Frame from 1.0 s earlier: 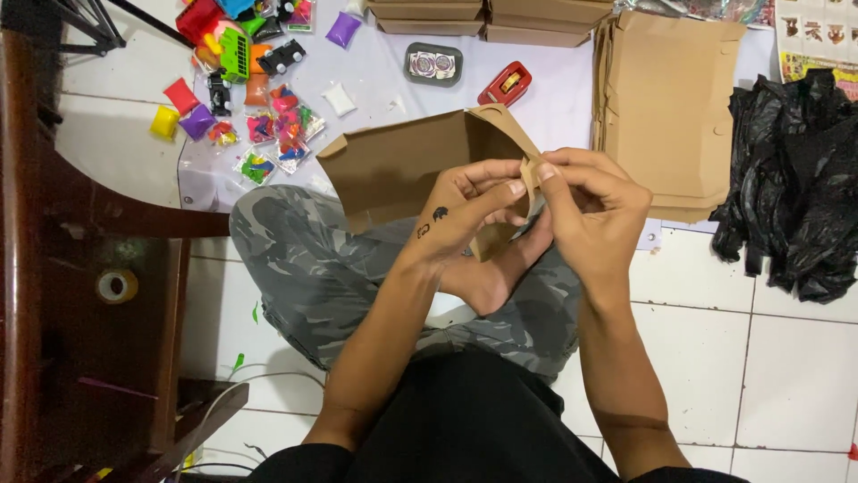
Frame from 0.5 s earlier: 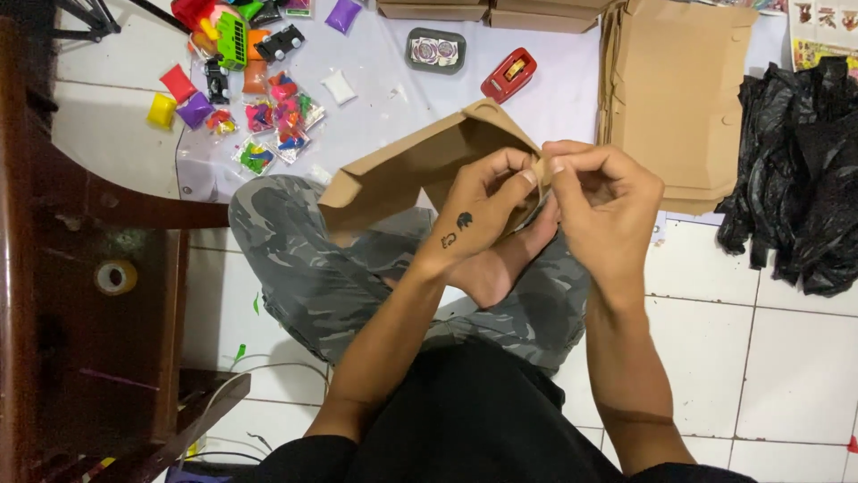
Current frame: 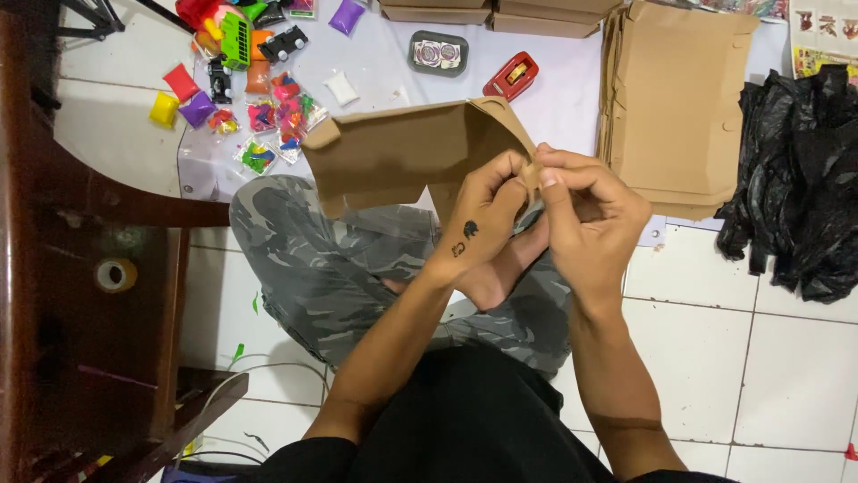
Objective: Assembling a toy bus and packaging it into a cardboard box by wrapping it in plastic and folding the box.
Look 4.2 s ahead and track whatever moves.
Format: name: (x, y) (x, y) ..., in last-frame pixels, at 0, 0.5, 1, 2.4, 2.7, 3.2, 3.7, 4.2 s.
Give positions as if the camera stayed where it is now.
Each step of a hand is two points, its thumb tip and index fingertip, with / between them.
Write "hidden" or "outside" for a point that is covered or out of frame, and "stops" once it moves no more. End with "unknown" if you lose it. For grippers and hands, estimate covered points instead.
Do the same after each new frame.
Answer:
brown cardboard box: (429, 161) (433, 165) (442, 157) (421, 140) (487, 116) (510, 103) (487, 119) (508, 136)
left hand: (527, 179)/(535, 199) (541, 179)/(542, 197) (531, 170)/(539, 189) (537, 147)/(526, 129) (543, 211)/(567, 173) (432, 147)/(421, 129) (390, 122)/(403, 115) (429, 164)/(399, 142)
right hand: (543, 171)/(540, 180) (546, 169)/(546, 179) (538, 175)/(540, 165) (547, 162)/(549, 151) (639, 120)/(640, 121) (642, 145)/(643, 146) (557, 181)/(575, 158) (617, 102)/(612, 97)

